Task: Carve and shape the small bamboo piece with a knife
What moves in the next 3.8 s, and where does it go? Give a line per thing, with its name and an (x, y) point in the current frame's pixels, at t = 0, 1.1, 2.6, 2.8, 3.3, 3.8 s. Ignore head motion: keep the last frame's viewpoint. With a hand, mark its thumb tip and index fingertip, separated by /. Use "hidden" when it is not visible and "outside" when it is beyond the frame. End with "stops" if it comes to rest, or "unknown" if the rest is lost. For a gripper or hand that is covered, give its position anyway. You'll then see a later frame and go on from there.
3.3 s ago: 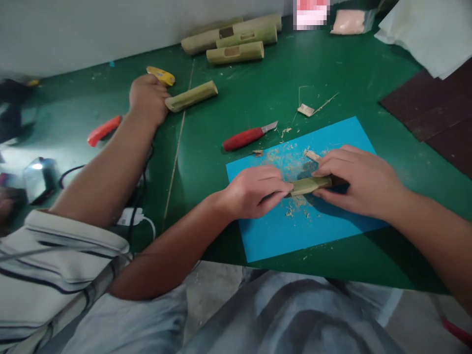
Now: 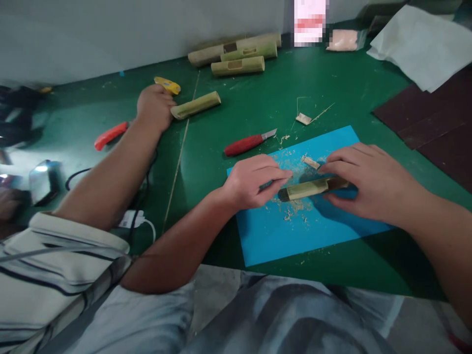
small green bamboo piece: (316, 186) (318, 171) (312, 180) (312, 182) (313, 180) (305, 180)
thin dark carving knife: (268, 184) (267, 160) (273, 166) (274, 167) (273, 165) hidden
left hand: (285, 180)/(291, 177) (277, 154)/(281, 155) (286, 161)/(293, 155) (285, 161)/(291, 154) (284, 160)/(290, 151) (292, 173)/(302, 168)
right hand: (327, 191)/(317, 176) (326, 181)/(322, 179) (318, 185)/(315, 184) (312, 197)/(317, 183) (316, 194)/(313, 173) (311, 193)/(305, 173)

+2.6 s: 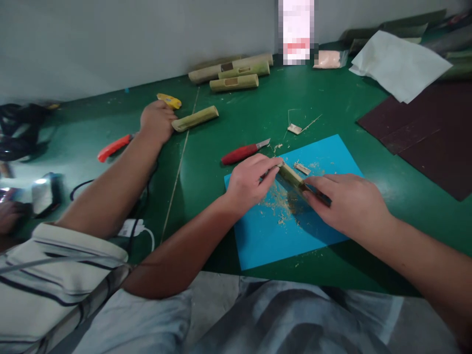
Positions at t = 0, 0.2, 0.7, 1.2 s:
left hand: (278, 168)/(285, 162) (277, 168)/(283, 161) (277, 166)/(283, 158) (284, 179)/(293, 173)
right hand: (309, 189)/(307, 188) (304, 201)/(309, 187) (308, 198)/(305, 178) (303, 198)/(298, 179)

